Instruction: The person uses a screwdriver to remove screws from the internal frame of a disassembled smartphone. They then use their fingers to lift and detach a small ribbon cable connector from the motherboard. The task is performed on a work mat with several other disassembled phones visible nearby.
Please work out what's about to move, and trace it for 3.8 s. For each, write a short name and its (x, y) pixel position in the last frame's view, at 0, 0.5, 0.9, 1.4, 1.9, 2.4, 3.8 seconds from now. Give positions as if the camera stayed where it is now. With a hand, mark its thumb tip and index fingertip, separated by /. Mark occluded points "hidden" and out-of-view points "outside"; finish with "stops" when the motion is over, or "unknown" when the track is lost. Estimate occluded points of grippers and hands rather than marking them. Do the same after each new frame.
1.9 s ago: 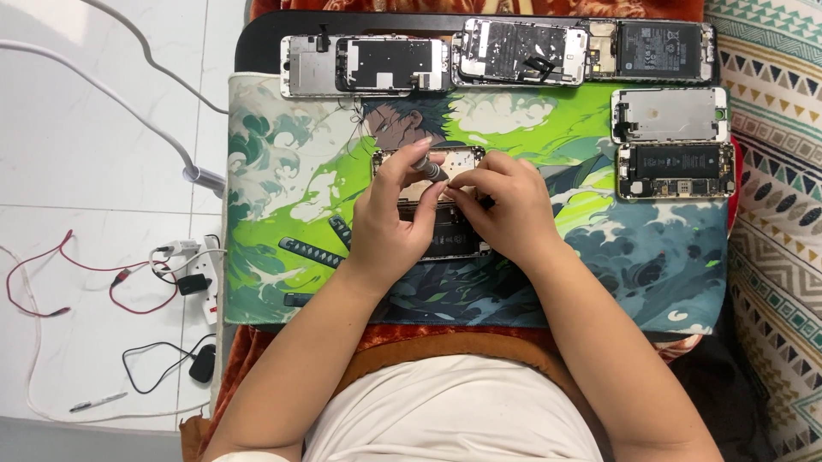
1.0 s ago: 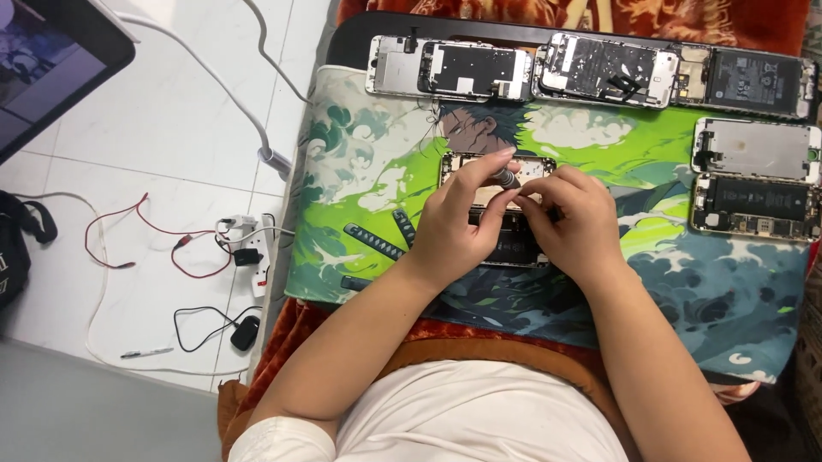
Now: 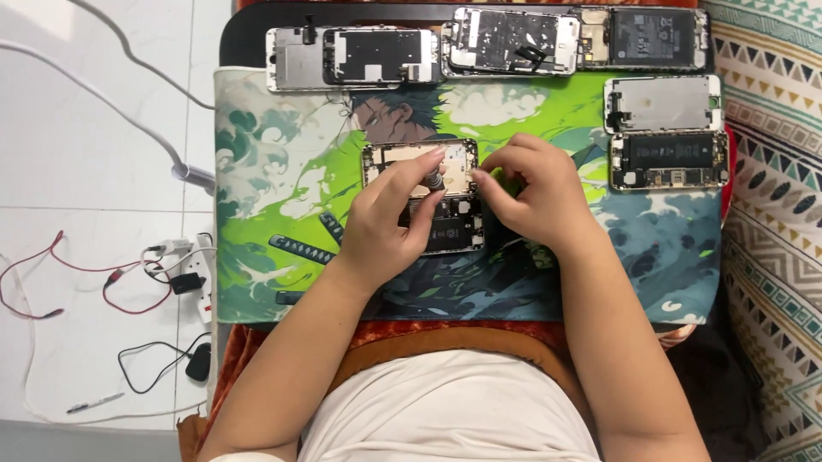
silver precision screwdriver: (434, 178) (436, 183) (442, 196) hidden hidden hidden (418, 159)
left hand: (439, 191)/(443, 149) (442, 193)/(449, 152) (461, 201)/(463, 175) (472, 196)/(480, 192) (476, 194)/(476, 207) (463, 188)/(478, 184) (421, 169)/(416, 124)
right hand: (479, 175)/(484, 175) (468, 196)/(486, 195) (468, 196)/(487, 198) (472, 195)/(488, 196) stops

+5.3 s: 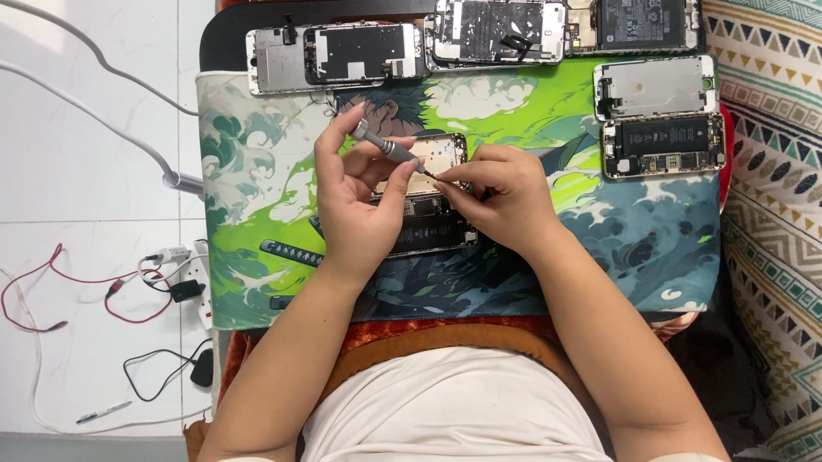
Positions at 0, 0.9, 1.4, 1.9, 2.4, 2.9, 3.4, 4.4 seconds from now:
silver precision screwdriver: (393, 150) (395, 153) (375, 146) (367, 179) (397, 181) hidden hidden (411, 161)
left hand: (409, 164)/(353, 111) (414, 168)/(355, 116) (389, 157)/(322, 106) (387, 190)/(347, 146) (409, 193)/(391, 148) (437, 187)/(432, 178) (421, 188)/(431, 185) (417, 173)/(411, 128)
right hand: (443, 179)/(445, 181) (444, 181)/(444, 179) (447, 182)/(452, 166) (467, 194)/(480, 182) (459, 250)/(475, 187) (458, 248)/(477, 189) (458, 246)/(477, 188) (453, 239)/(477, 187)

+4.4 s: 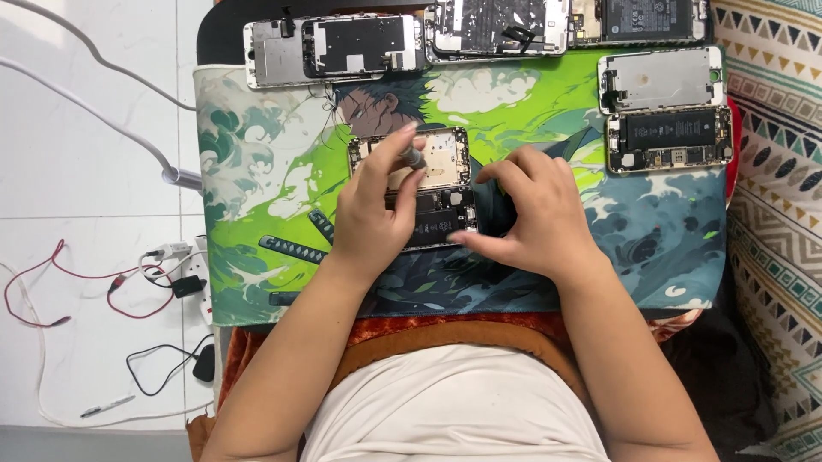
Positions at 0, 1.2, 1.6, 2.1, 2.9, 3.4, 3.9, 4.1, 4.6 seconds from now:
silver precision screwdriver: (412, 157) (418, 170) (418, 170) (420, 170) (422, 173) (435, 181) (413, 172) (424, 184) (457, 200)
left hand: (418, 169)/(412, 124) (439, 188)/(392, 140) (436, 188)/(389, 140) (438, 188)/(391, 141) (439, 189)/(397, 144) (450, 193)/(423, 149) (429, 188)/(383, 139) (439, 196)/(411, 156) (464, 211)/(467, 177)
right hand: (454, 236)/(478, 183) (459, 193)/(465, 188) (462, 193)/(466, 190) (463, 192)/(467, 190) (463, 193)/(464, 194) (464, 203)/(468, 191) (460, 216)/(474, 194) (461, 241)/(486, 199) (463, 242)/(488, 208)

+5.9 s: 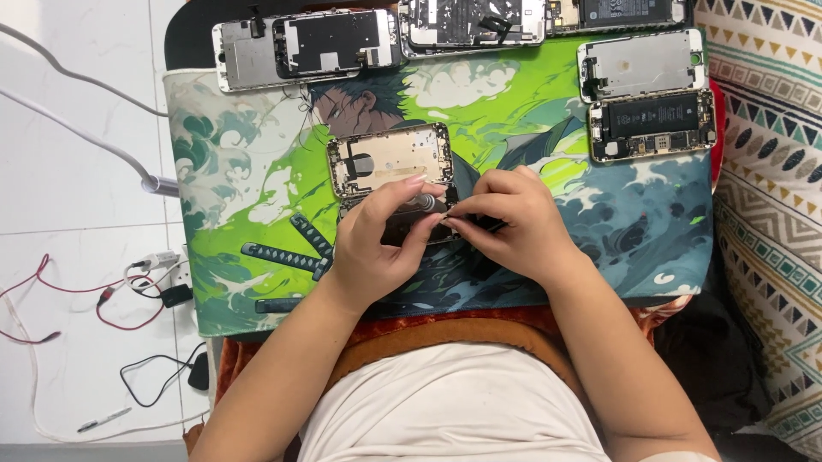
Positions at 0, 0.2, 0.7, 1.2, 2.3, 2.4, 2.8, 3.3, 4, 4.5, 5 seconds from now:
silver precision screwdriver: (428, 203) (427, 203) (378, 189) (366, 184) (379, 190) (373, 186) (371, 184) (372, 187) (364, 185) (381, 185) (381, 185)
left hand: (439, 212)/(424, 174) (438, 211)/(423, 174) (395, 191)/(369, 164) (379, 193)/(363, 156) (392, 200)/(392, 163) (382, 195)/(376, 162) (383, 191)/(371, 155) (383, 194)/(377, 159) (373, 195)/(325, 149) (394, 198)/(348, 149) (394, 198)/(348, 149)
right hand: (455, 217)/(455, 214) (453, 215)/(455, 214) (453, 207)/(453, 210) (456, 207)/(455, 205) (455, 208)/(457, 209) (456, 208)/(455, 207) (456, 208)/(453, 205) (455, 208)/(454, 206) (447, 211)/(444, 210) (437, 216)/(435, 210) (437, 215)/(434, 212)

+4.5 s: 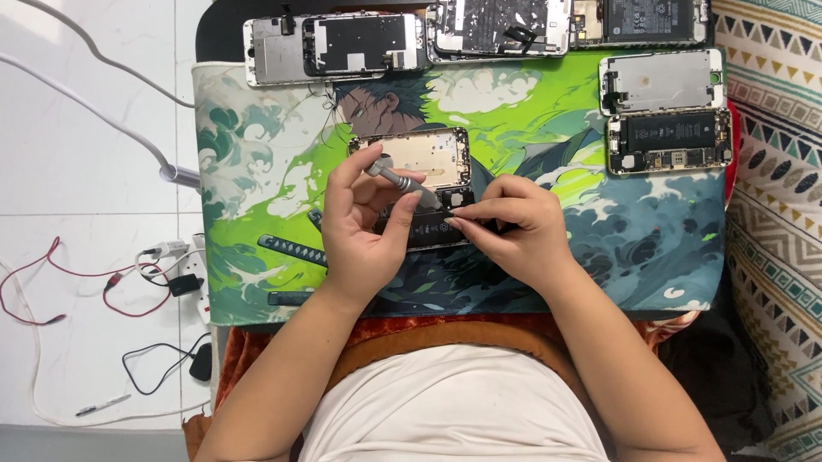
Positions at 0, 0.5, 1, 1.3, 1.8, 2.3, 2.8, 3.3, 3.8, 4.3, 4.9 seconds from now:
silver precision screwdriver: (406, 184) (406, 184) (409, 186) (403, 186) (448, 209) hidden hidden hidden hidden (430, 192) (438, 197)
left hand: (417, 197)/(376, 147) (417, 197)/(376, 147) (418, 199)/(380, 149) (414, 198)/(375, 151) (459, 218)/(457, 189) (468, 219)/(479, 196) (486, 212)/(503, 207) (492, 214)/(498, 210) (478, 222)/(502, 199) (446, 206)/(403, 159) (458, 213)/(418, 167)
right hand: (457, 218)/(456, 211) (457, 217)/(455, 213) (456, 218)/(456, 215) (467, 215)/(468, 214) (484, 204)/(487, 204) (487, 207)/(488, 205) (490, 200)/(494, 206) (485, 203)/(494, 208) (504, 206)/(506, 201) (476, 213)/(479, 214) (474, 215)/(478, 212)

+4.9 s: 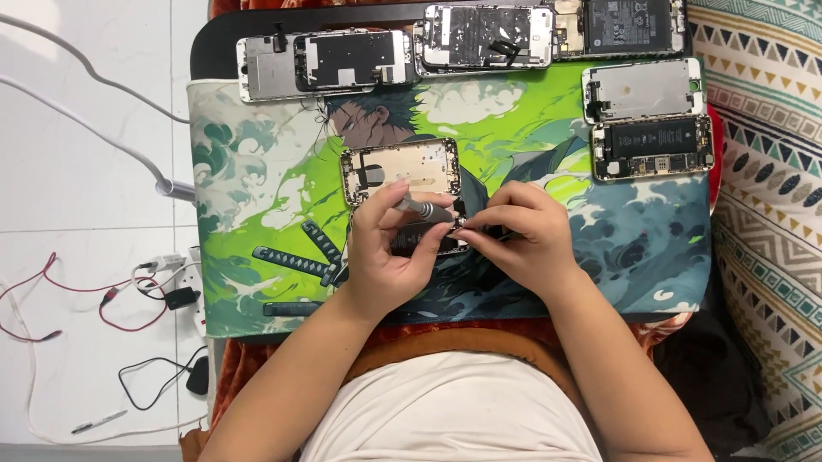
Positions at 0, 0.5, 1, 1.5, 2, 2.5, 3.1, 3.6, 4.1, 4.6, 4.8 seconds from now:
silver precision screwdriver: (425, 209) (420, 207) (420, 207) (415, 212) (424, 213) (370, 200) (389, 199) hidden hidden hidden hidden
left hand: (446, 225)/(404, 180) (442, 224)/(395, 179) (441, 224)/(390, 178) (438, 227)/(384, 185) (445, 227)/(401, 186) (385, 209)/(356, 174) (401, 208)/(391, 172) (416, 202)/(419, 199) (423, 211)/(419, 198) (412, 195)/(408, 196) (425, 211)/(410, 205)
right hand: (462, 225)/(466, 222) (463, 225)/(464, 219) (464, 225)/(465, 222) (466, 223)/(467, 223) (465, 225)/(466, 224) (451, 254)/(470, 203) (447, 257)/(470, 211) stops

